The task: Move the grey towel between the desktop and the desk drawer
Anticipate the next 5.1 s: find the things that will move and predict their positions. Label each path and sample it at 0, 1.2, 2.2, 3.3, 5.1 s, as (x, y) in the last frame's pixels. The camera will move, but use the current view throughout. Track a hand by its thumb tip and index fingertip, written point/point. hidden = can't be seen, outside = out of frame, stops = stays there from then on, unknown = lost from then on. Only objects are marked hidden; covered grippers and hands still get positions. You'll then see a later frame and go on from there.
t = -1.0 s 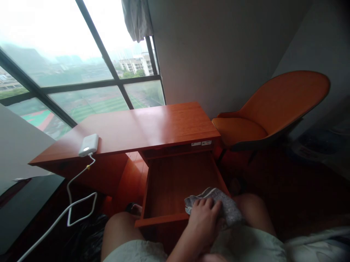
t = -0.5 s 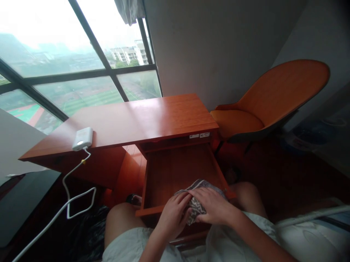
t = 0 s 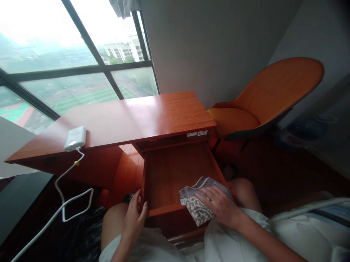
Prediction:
grey patterned towel: (202, 199) (226, 171) hidden (211, 146) (212, 150)
left hand: (145, 201)/(140, 190) (143, 206)/(141, 196) (143, 207)/(141, 197) (142, 208)/(141, 197) (141, 204)/(139, 194)
right hand: (211, 203)/(196, 195) (230, 173)/(228, 170) unknown

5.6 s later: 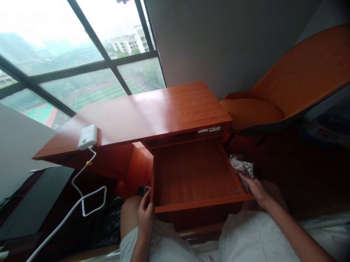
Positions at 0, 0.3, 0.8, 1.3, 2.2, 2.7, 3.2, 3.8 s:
grey patterned towel: (243, 169) (224, 143) (231, 162) (249, 183) (238, 164) (245, 164) (252, 165) (161, 186)
red-brown wooden desk drawer: (195, 176) (195, 176) (194, 176) (194, 175) (195, 174) (194, 169) (192, 164) (193, 164)
left hand: (151, 202)/(151, 190) (152, 202)/(151, 190) (152, 202)/(151, 190) (153, 201)/(151, 191) (152, 199)/(151, 190) (152, 190)/(153, 182) (149, 181)/(152, 177) (141, 189)/(146, 187)
right hand: (239, 171)/(236, 167) (221, 147)/(218, 144) (231, 171)/(230, 163) (250, 188)/(247, 185) (236, 165)/(233, 163) unknown

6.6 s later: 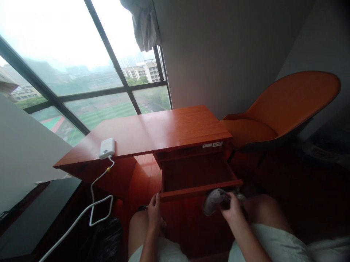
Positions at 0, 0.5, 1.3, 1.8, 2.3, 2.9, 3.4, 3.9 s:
grey patterned towel: (217, 200) (215, 192) (186, 195) (229, 181) (223, 191) (218, 191) (205, 199) (201, 199)
red-brown wooden desk drawer: (197, 177) (197, 175) (196, 171) (194, 169) (192, 162) (190, 158) stops
right hand: (224, 193)/(227, 194) (204, 192)/(208, 190) (181, 201)/(182, 192) (225, 182)/(230, 177) (228, 186)/(228, 186) (220, 188)/(220, 185) (208, 193)/(205, 194) (204, 199)/(198, 195)

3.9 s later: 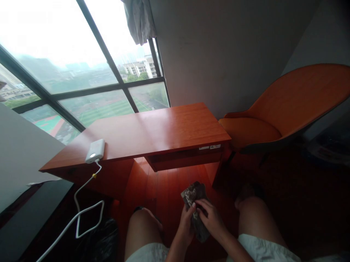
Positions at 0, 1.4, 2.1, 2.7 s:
grey patterned towel: (196, 208) (203, 174) (182, 134) (179, 134)
left hand: (194, 204)/(196, 198) (185, 166)/(195, 165) (185, 151)/(186, 145) (170, 148)/(178, 142)

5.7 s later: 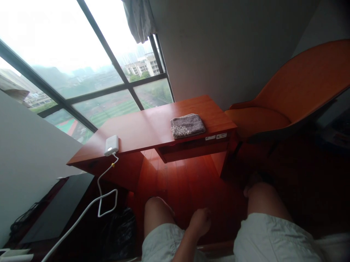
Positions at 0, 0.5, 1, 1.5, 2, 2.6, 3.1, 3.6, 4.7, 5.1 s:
left hand: (207, 221)/(213, 216) (208, 221)/(213, 217) (207, 222)/(213, 216) (208, 220)/(213, 220) (210, 220)/(214, 218) (209, 221)/(215, 219) (208, 221)/(213, 221) (214, 220)/(220, 219) unknown

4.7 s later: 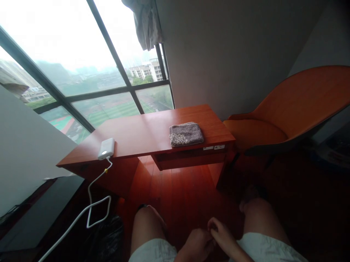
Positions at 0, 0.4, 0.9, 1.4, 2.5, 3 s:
right hand: (213, 231)/(209, 229) (211, 229)/(206, 230) (211, 232)/(206, 232) (211, 234)/(205, 232) (220, 243)/(213, 241) (218, 246)/(211, 244)

